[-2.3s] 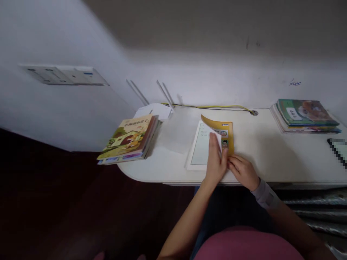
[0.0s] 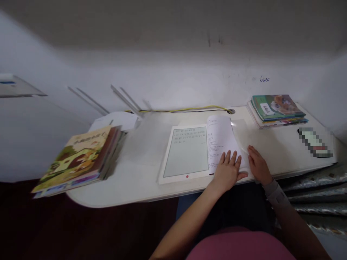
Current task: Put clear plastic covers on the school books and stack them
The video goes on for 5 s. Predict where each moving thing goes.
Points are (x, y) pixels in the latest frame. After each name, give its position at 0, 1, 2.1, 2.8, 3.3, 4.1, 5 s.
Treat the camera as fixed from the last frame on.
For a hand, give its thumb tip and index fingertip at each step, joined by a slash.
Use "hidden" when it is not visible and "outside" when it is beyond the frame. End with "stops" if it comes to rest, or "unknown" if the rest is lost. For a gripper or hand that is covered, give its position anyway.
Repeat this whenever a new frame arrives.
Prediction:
yellow-orange Chinese textbook: (209, 150) (208, 152) (208, 151) (210, 152) (213, 151) (214, 150) (217, 153)
clear plastic book cover: (165, 152) (165, 152) (165, 152) (165, 152) (165, 152) (176, 147) (179, 147)
left hand: (246, 174)/(241, 156) (254, 184)/(245, 163) (238, 149)/(233, 133) (237, 159)/(233, 143) (242, 156)/(237, 142) (185, 163)/(178, 149) (185, 163)/(178, 151)
right hand: (250, 156)/(245, 147) (243, 150)/(245, 140) (243, 151)/(244, 141) (242, 153)/(243, 137) (242, 153)/(243, 138) (210, 158)/(207, 148) (215, 159)/(214, 148)

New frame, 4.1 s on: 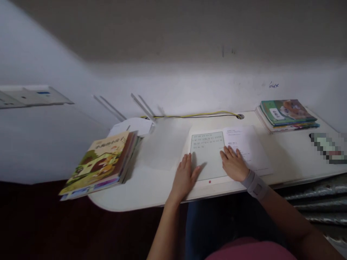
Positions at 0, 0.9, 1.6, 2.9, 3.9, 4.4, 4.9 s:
yellow-orange Chinese textbook: (226, 155) (228, 157) (230, 155) (257, 149) (255, 149) (250, 148) (244, 150)
clear plastic book cover: (189, 152) (192, 151) (190, 154) (208, 154) (212, 154) (208, 150) (202, 150)
left hand: (198, 167)/(191, 153) (198, 167)/(191, 155) (188, 164)/(182, 155) (186, 155)/(184, 160) (246, 169)/(237, 155) (216, 162)/(210, 148) (211, 159)/(203, 147)
right hand: (222, 162)/(219, 152) (228, 163)/(225, 152) (225, 163)/(226, 151) (273, 147)/(268, 137) (273, 148)/(268, 142) (229, 158)/(225, 147) (214, 161)/(212, 151)

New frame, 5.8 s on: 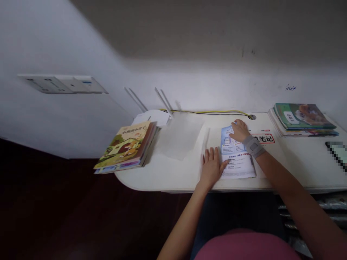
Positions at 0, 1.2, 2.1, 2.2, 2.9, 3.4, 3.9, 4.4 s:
yellow-orange Chinese textbook: (248, 150) (246, 151) (246, 153) (246, 153) (245, 153) (247, 154) (251, 151) (257, 151)
clear plastic book cover: (211, 146) (209, 146) (207, 153) (207, 153) (207, 153) (205, 149) (220, 138) (257, 151)
left hand: (227, 161)/(216, 148) (224, 161)/(220, 153) (246, 167)/(243, 151) (246, 167)/(243, 152) (244, 168)/(237, 156) (205, 157)/(200, 154) (204, 141)/(211, 143) (263, 150)/(255, 135)
right hand: (231, 134)/(232, 127) (234, 126)/(233, 121) (234, 144)/(234, 133) (234, 144)/(234, 133) (229, 149)/(231, 136) (230, 167)/(231, 153) (233, 176)/(231, 161) (284, 160)/(280, 155)

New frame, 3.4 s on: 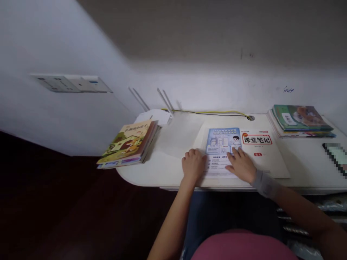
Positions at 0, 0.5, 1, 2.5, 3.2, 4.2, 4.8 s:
yellow-orange Chinese textbook: (244, 153) (247, 151) (253, 151) (242, 153) (240, 154) (241, 152) (242, 151)
clear plastic book cover: (203, 147) (217, 137) (254, 151) (243, 151) (241, 153) (241, 149) (242, 149)
left hand: (203, 155)/(198, 153) (201, 138)/(207, 141) (260, 150)/(252, 135) (222, 131)/(220, 127) (238, 144)/(236, 135) (218, 133)/(214, 125) (223, 135)/(221, 133)
right hand: (227, 165)/(228, 152) (229, 174)/(228, 159) (280, 160)/(276, 155) (260, 133)/(258, 130) (236, 141)/(235, 133) (246, 141)/(246, 137) (253, 137)/(250, 134)

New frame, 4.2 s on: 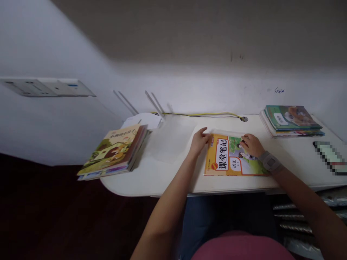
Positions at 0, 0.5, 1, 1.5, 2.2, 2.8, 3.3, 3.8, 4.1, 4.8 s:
yellow-orange Chinese textbook: (236, 155) (236, 153) (236, 156) (236, 156) (236, 157) (230, 144) (287, 112) (290, 112) stops
clear plastic book cover: (235, 151) (236, 152) (236, 156) (236, 156) (236, 157) (230, 144) (287, 112) (290, 112) stops
left hand: (211, 136)/(208, 128) (216, 138)/(214, 137) (215, 138)/(211, 142) (217, 137)/(215, 138) (215, 137)/(213, 140) (206, 150)/(204, 146) (266, 117)/(265, 114) (275, 115)/(274, 111) (274, 117)/(273, 113) (277, 117)/(275, 112)
right hand: (241, 143)/(241, 139) (247, 139)/(244, 136) (243, 137)/(247, 138) (254, 143)/(253, 138) (250, 148)/(250, 140) (259, 142)/(255, 136) (253, 145)/(252, 140) (253, 145)/(252, 143) stops

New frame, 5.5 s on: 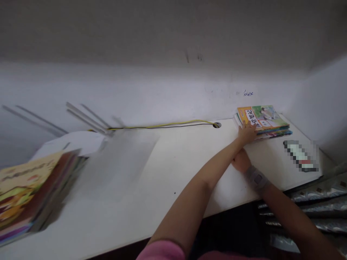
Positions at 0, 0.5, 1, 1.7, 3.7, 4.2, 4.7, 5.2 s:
yellow-orange Chinese textbook: (262, 118) (258, 125) stops
clear plastic book cover: (262, 118) (258, 125) stops
clear plastic book cover: hidden (120, 167) (118, 169) (175, 160) (168, 188) (168, 188) (168, 188) (177, 176)
yellow-green storybook with a house picture: (26, 188) (26, 188) (26, 188) (26, 188) hidden hidden (215, 157) (220, 154)
left hand: (258, 132)/(256, 124) (191, 153)/(194, 143) (126, 188)/(127, 187) (176, 170)/(180, 157) unknown
right hand: (231, 157)/(228, 153) (230, 155)/(228, 149) (231, 156)/(229, 150) (185, 187)/(201, 160) (228, 180)/(228, 166) (224, 181)/(223, 168) (220, 182)/(220, 165) (222, 179)/(220, 172)

